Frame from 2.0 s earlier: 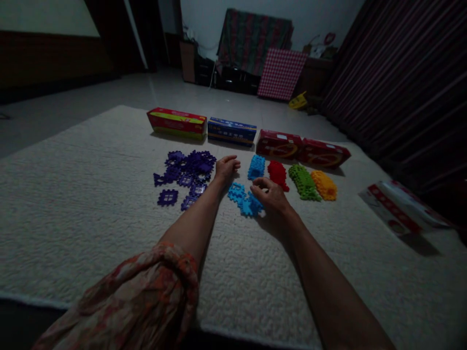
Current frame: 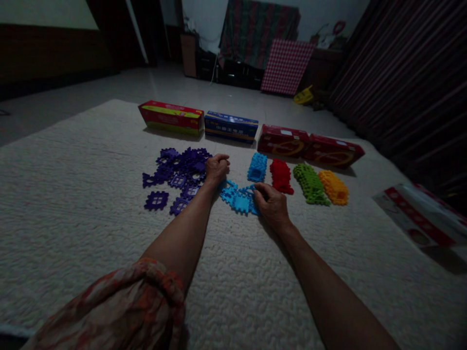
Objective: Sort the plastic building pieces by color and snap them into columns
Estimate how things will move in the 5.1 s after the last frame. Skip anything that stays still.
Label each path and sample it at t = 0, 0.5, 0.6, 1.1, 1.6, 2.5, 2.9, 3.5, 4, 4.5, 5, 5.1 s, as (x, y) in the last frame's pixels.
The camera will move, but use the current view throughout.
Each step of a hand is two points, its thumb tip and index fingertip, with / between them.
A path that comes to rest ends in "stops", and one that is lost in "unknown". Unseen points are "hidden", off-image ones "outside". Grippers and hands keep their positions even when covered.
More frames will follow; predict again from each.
light blue solid square piece: (241, 203) (241, 203) (241, 203) (241, 203) (239, 205) (250, 180) (257, 187) (256, 175) stops
right hand: (256, 191)/(251, 186) (255, 192)/(253, 186) (255, 191)/(253, 187) (259, 189)/(255, 183) (252, 200)/(249, 195) (261, 183)/(256, 183) (267, 192)/(259, 187) (266, 178)/(261, 172) (268, 175)/(260, 170) (268, 175)/(260, 167) (232, 190)/(228, 185) (228, 192)/(228, 184)

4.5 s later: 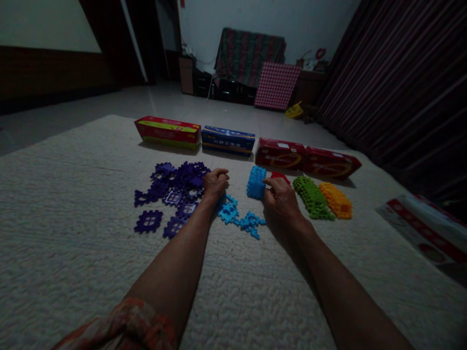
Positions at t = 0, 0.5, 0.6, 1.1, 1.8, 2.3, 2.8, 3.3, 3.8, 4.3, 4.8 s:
light blue window square piece: (228, 208) (228, 208) (227, 206) (254, 187) (256, 192) (255, 192) (255, 190) (255, 190) hidden hidden hidden
light blue solid square piece: hidden hidden hidden (229, 213) (229, 213) (229, 213) (228, 212) (230, 203) (256, 195) stops
right hand: (269, 190)/(260, 182) (231, 207)/(227, 202) (227, 210)/(227, 200) (255, 199)/(250, 180) (263, 202)/(256, 183) (262, 200)/(257, 183) (233, 217)/(230, 209) (239, 203)/(233, 203) (266, 193)/(259, 190) stops

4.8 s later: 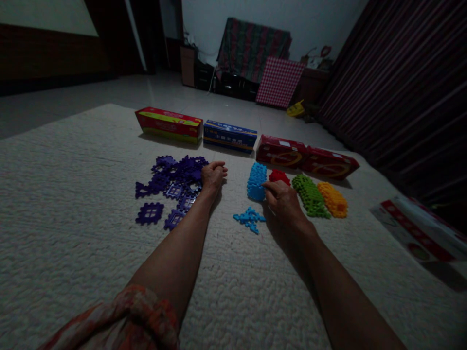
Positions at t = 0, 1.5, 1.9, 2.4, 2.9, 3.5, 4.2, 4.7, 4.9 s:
light blue triangle piece: (251, 223) (234, 210) (240, 202) (255, 195) (253, 195) (255, 195) hidden hidden hidden
light blue triangle piece: (244, 217) (244, 217) (244, 217) (244, 217) (244, 217) (236, 220) (237, 208) (242, 213) (242, 214)
right hand: (267, 191)/(259, 186) (238, 217)/(235, 206) (245, 206)/(240, 192) (261, 203)/(256, 186) (260, 204)/(254, 185) (239, 227)/(229, 216) (239, 211)/(240, 204) (248, 218)/(239, 207) (247, 218)/(238, 212)

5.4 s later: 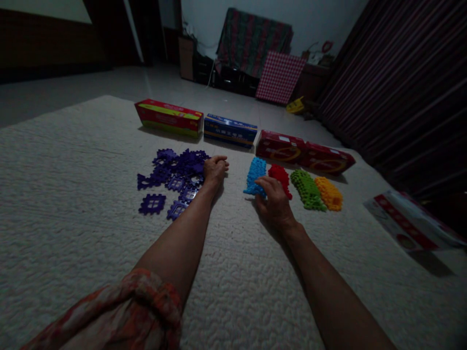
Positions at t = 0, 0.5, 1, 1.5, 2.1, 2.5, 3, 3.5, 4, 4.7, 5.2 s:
purple window square piece: (153, 204) (153, 204) (153, 204) (153, 204) (153, 204) (156, 204) (174, 203) stops
purple window square piece: hidden hidden (179, 212) (179, 212) (179, 212) (179, 212) (187, 217) (189, 214) (191, 218) stops
purple window square piece: hidden hidden hidden hidden (189, 195) (194, 199) (208, 208) (209, 209) (211, 211) stops
pile of purple building pieces: (178, 172) (178, 172) (178, 172) (178, 172) (190, 168) (194, 171) (202, 177) (203, 179) (204, 177) (204, 182) (204, 182)
left hand: (223, 164)/(227, 158) (224, 164)/(227, 158) (226, 166)/(230, 162) (217, 162)/(226, 158) (170, 152)/(170, 147) (186, 159)/(188, 154) (169, 159)/(172, 155) (174, 171)/(178, 166) unknown
right hand: (260, 195)/(253, 182) (256, 199)/(249, 185) (247, 202)/(240, 196) (248, 203)/(242, 198) (211, 198)/(207, 184) (200, 191)/(204, 174) (212, 204)/(217, 185) (206, 213)/(214, 191) (219, 202)/(222, 188) (226, 185)/(221, 179) (226, 166)/(225, 167)

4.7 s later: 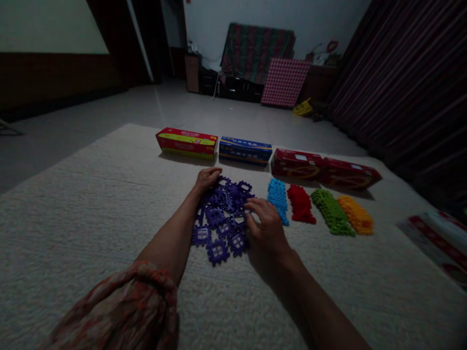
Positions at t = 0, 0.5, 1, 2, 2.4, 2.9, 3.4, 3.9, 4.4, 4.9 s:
purple open frame piece: (244, 189) (243, 187) (247, 186) (254, 183) (252, 184) hidden hidden hidden hidden hidden
purple solid square piece: hidden hidden hidden hidden hidden hidden (237, 177) (237, 187) (236, 186) (252, 180)
right hand: (250, 215)/(243, 209) (245, 190)/(244, 190) (253, 183)/(249, 183) (255, 188)/(252, 183) (251, 186)/(249, 182) (236, 182)/(234, 186) (241, 175)/(237, 173) (247, 188)/(242, 186) (237, 188)/(236, 181) (253, 185)/(249, 175)

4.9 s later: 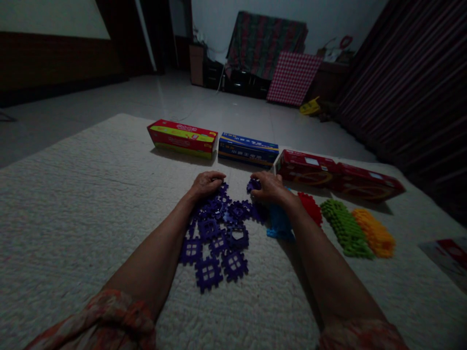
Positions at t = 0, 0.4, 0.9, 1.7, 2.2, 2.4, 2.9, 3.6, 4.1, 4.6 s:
purple solid square piece: hidden hidden hidden (230, 196) (233, 203) (234, 201) (255, 185) stops
right hand: (254, 191)/(251, 178) (254, 193)/(251, 181) (256, 214)/(254, 203) (236, 202)/(233, 192) (231, 211)/(227, 195) (233, 207)/(228, 193) (256, 188)/(255, 177) (251, 193)/(246, 187) (243, 213)/(240, 205) (234, 212)/(233, 209)

